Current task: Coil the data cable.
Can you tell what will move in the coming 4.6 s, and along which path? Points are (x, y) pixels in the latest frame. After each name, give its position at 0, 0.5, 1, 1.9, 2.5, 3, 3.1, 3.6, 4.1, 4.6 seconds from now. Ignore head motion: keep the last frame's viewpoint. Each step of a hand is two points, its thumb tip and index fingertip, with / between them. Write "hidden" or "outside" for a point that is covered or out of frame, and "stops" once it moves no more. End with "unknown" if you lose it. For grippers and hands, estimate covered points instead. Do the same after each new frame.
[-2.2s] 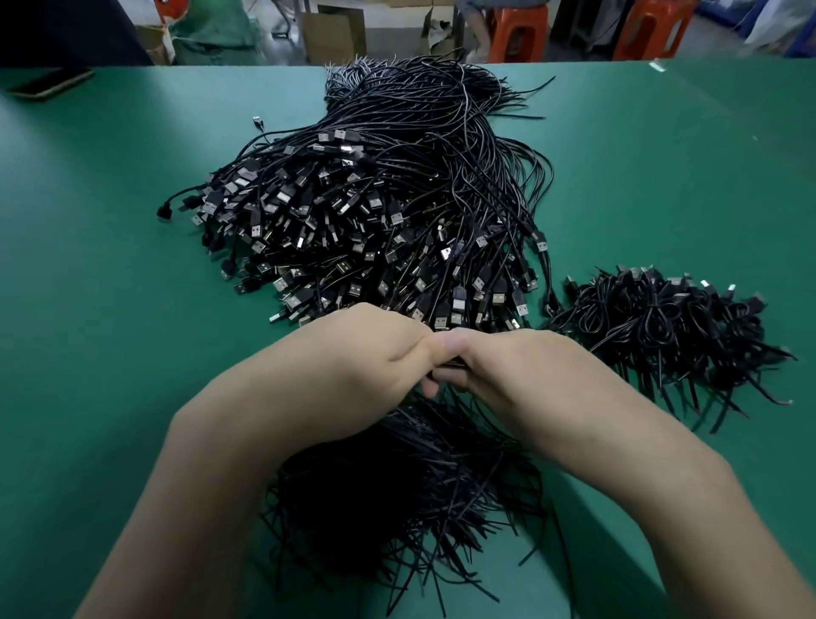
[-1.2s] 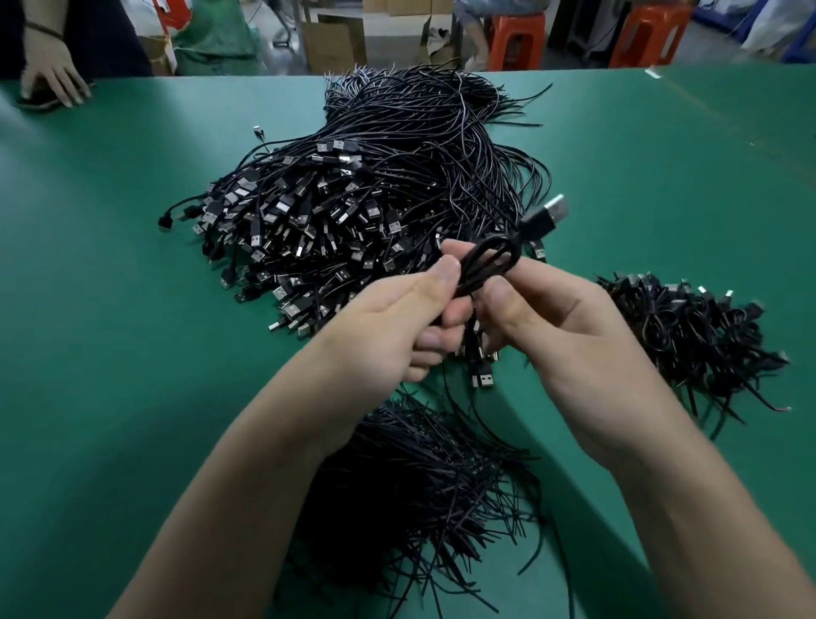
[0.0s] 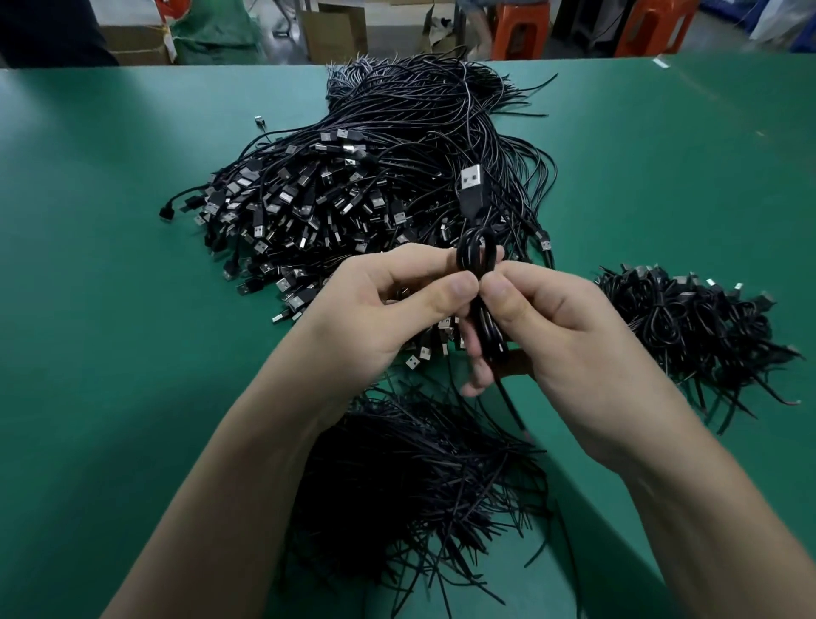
black USB cable: (482, 281) (503, 294) (476, 263) (471, 270) (468, 264) (484, 252) (477, 253) (483, 247) (475, 262) (448, 260)
black twist tie: hidden hidden hidden hidden hidden (467, 277) (465, 269) (506, 266) (487, 277) (470, 264)
left hand: (464, 284)/(493, 277) (489, 279)/(484, 332) (466, 274)/(493, 283) (445, 371)/(445, 372) (445, 283)/(460, 290) (444, 278)/(469, 275) (450, 282)/(468, 275) (467, 272)/(478, 276) (464, 275)/(474, 303) (450, 268)/(456, 290)
right hand: (481, 277)/(460, 320) (511, 275)/(476, 347) (484, 285)/(491, 335) (478, 284)/(488, 333) (475, 276)/(483, 325) (491, 265)/(483, 317) (485, 266)/(473, 321) (492, 269)/(465, 313) (478, 283)/(486, 368) (476, 270)/(460, 280)

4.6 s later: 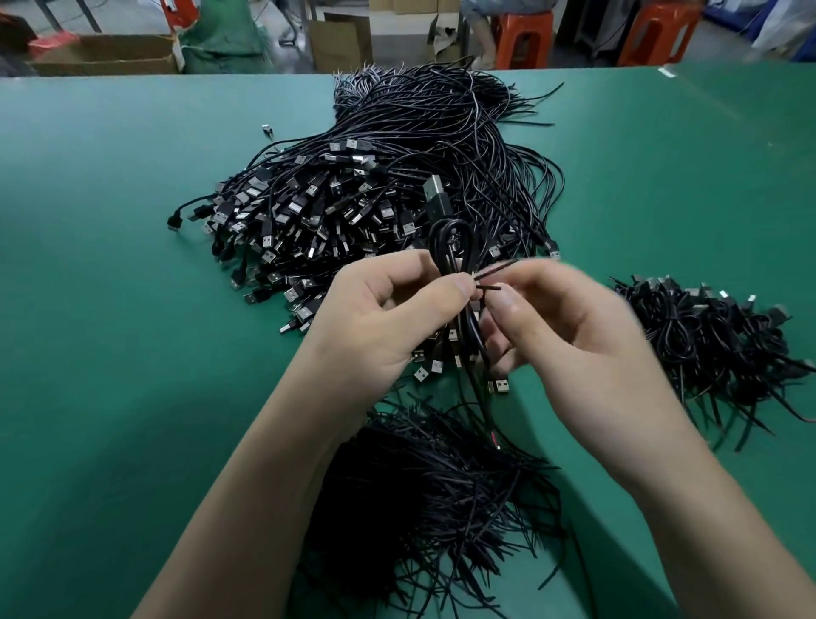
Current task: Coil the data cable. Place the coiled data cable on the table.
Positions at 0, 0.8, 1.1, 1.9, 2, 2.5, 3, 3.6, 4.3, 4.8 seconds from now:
black USB cable: (462, 274) (526, 279) (488, 282) (503, 311) (504, 293) (510, 280) (495, 322) (524, 296) (521, 312) (646, 323)
black twist tie: (485, 279) (524, 299) (502, 291) (517, 294) (507, 292) (520, 293) (523, 298) (528, 304) hidden hidden
left hand: (464, 283)/(468, 304) (489, 294)/(513, 283) (496, 306)/(479, 259) (495, 302)/(521, 298) (510, 316)/(502, 283) (500, 318)/(508, 279) (483, 291)/(509, 297) (487, 314)/(511, 281) (466, 309)/(506, 292) (445, 336)/(446, 299)
right hand: (491, 286)/(474, 296) (532, 289)/(543, 295) (502, 292)/(512, 307) (522, 293)/(524, 303) (521, 288)/(529, 303) (516, 293)/(532, 314) (509, 296)/(519, 306) (524, 317)/(540, 316) (534, 285)/(513, 276) (646, 322)/(634, 300)

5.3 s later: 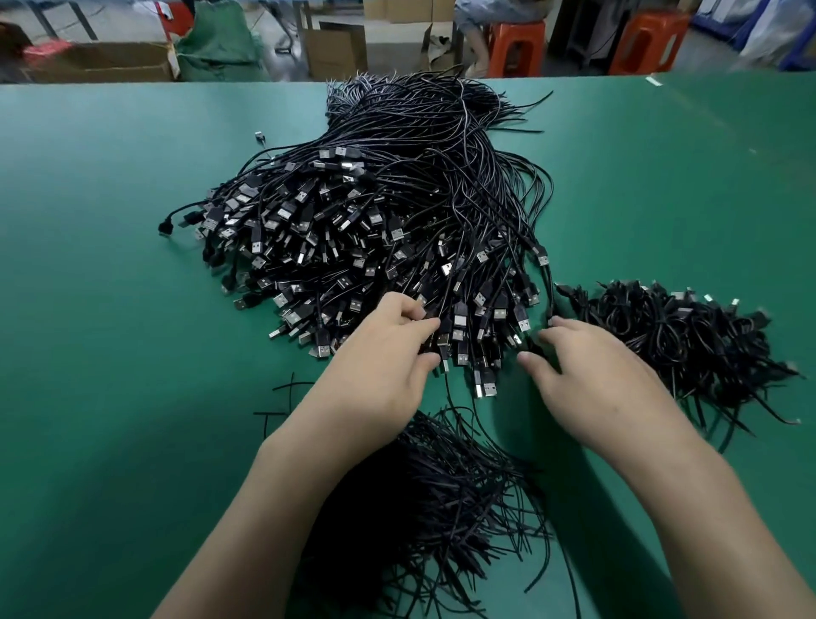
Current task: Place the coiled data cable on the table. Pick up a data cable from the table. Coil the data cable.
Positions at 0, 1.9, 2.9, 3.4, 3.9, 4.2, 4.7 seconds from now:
black USB cable: hidden (497, 338) (533, 313) (533, 332) (471, 333) (464, 293) (570, 250)
left hand: (435, 346)/(435, 308) (448, 308)/(477, 300) (526, 341)/(535, 393) (512, 353)/(491, 360) (444, 302)/(401, 343) (396, 235)/(405, 260) (527, 348)/(487, 378)
right hand: (522, 349)/(541, 343) (380, 359)/(323, 381) (617, 219)/(634, 226) (570, 251)/(510, 255) (503, 280)/(479, 338) (473, 316)/(478, 416) (537, 268)/(502, 302)

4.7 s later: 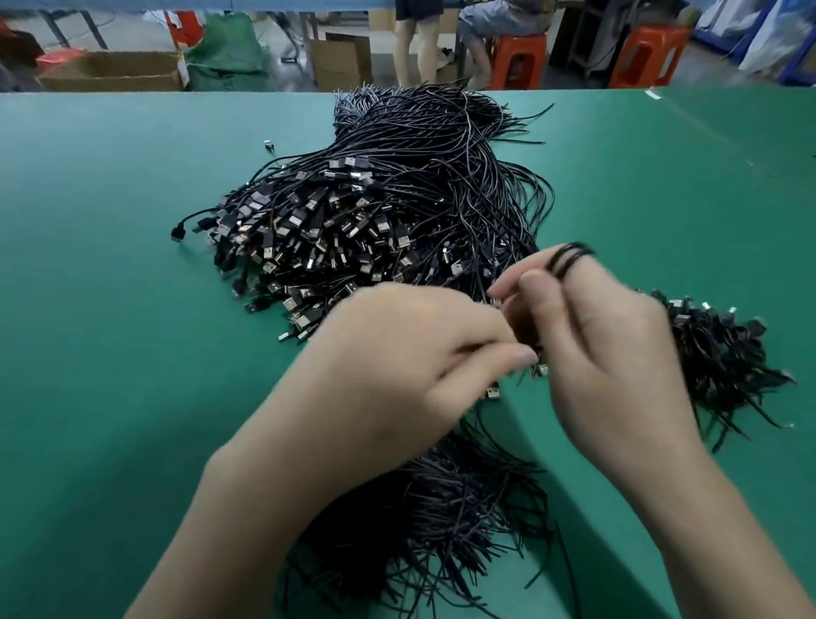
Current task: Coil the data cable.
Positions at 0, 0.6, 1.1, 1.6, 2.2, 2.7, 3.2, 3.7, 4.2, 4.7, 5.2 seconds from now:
black USB cable: (569, 258) (607, 253) (477, 336) (488, 341) (478, 333) (461, 335) (468, 330) (472, 373) (478, 333) (485, 290) (498, 291)
left hand: (529, 348)/(491, 377) (514, 357)/(502, 388) (455, 308)/(431, 281) (465, 314)/(468, 323) (463, 292)/(474, 293) (455, 280)/(466, 286) (446, 238)/(422, 254) (471, 349)/(434, 388) (463, 346)/(441, 393) (453, 284)/(468, 340) (475, 290)/(483, 370)
right hand: (538, 274)/(505, 306) (576, 252)/(522, 272) (459, 348)/(446, 400) (462, 324)/(422, 364) (477, 312)/(454, 337) (462, 300)/(406, 363) (451, 335)/(483, 377) (445, 380)/(454, 376) (469, 365)/(483, 385) (501, 297)/(466, 275) (487, 297)/(453, 317)

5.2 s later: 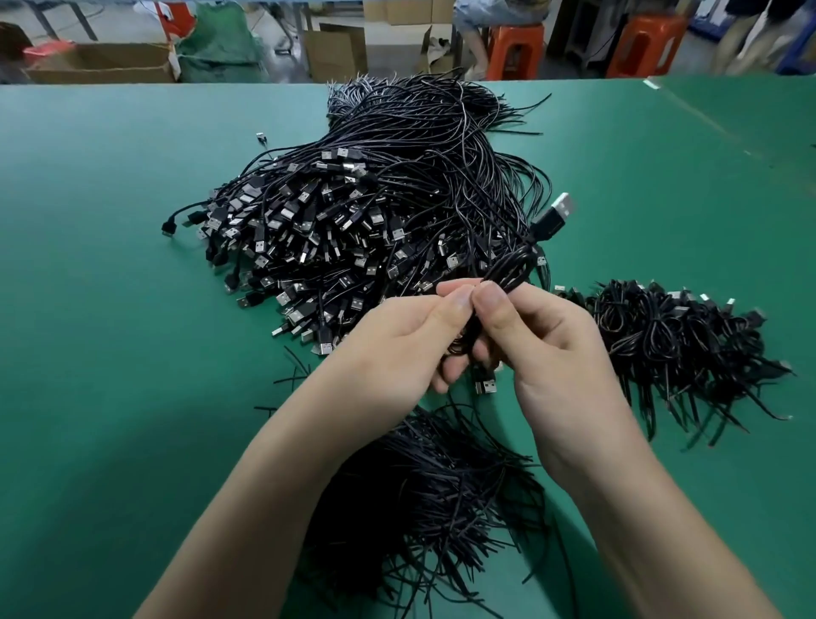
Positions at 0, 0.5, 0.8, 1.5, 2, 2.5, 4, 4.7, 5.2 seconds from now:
black USB cable: (495, 283) (532, 278) (528, 274) (506, 269) (476, 284) (478, 287) (477, 294) (473, 303) (507, 291)
black twist tie: hidden hidden hidden (399, 331) (458, 297) (473, 302) (492, 293) (485, 304) (518, 303)
left hand: (470, 283)/(480, 364) (407, 419)/(410, 426) (407, 441)/(415, 430) (417, 292)/(422, 305) (454, 286)/(479, 317) (464, 312)/(478, 310) (465, 292)/(483, 309) (475, 299)/(493, 336) (474, 289)/(513, 284)
right hand: (483, 289)/(449, 310) (520, 269)/(484, 297) (512, 276)/(491, 313) (496, 280)/(491, 331) (469, 294)/(474, 346) (482, 299)/(481, 354) (487, 311)/(458, 349) (490, 303)/(496, 301) (518, 279)/(524, 295)

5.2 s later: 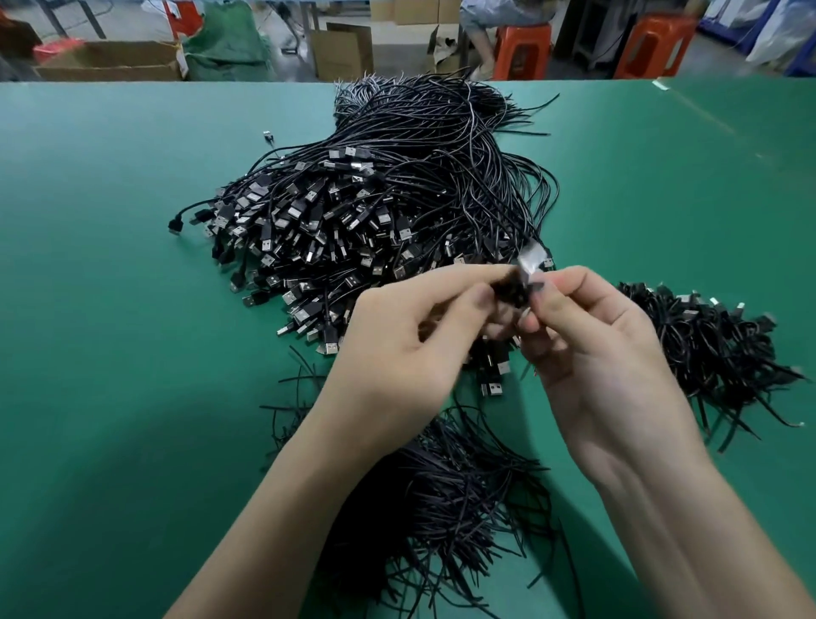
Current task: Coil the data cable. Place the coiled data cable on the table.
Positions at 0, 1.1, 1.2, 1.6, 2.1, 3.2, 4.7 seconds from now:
black USB cable: (515, 294) (494, 297) (494, 300) (519, 295) (507, 283) (607, 317) hidden
black twist tie: (525, 306) (503, 310) (505, 308) (522, 306) hidden hidden hidden
left hand: (481, 291)/(520, 286) (495, 306)/(476, 262) (502, 321)/(467, 244) (486, 309)/(520, 274) (491, 316)/(494, 255) (420, 315)/(434, 288) (519, 354)/(475, 385)
right hand: (526, 281)/(532, 298) (504, 287)/(513, 310) (511, 281)/(521, 303) (517, 307)/(532, 307) (503, 303)/(516, 322) (585, 314)/(597, 295) (490, 330)/(456, 289)

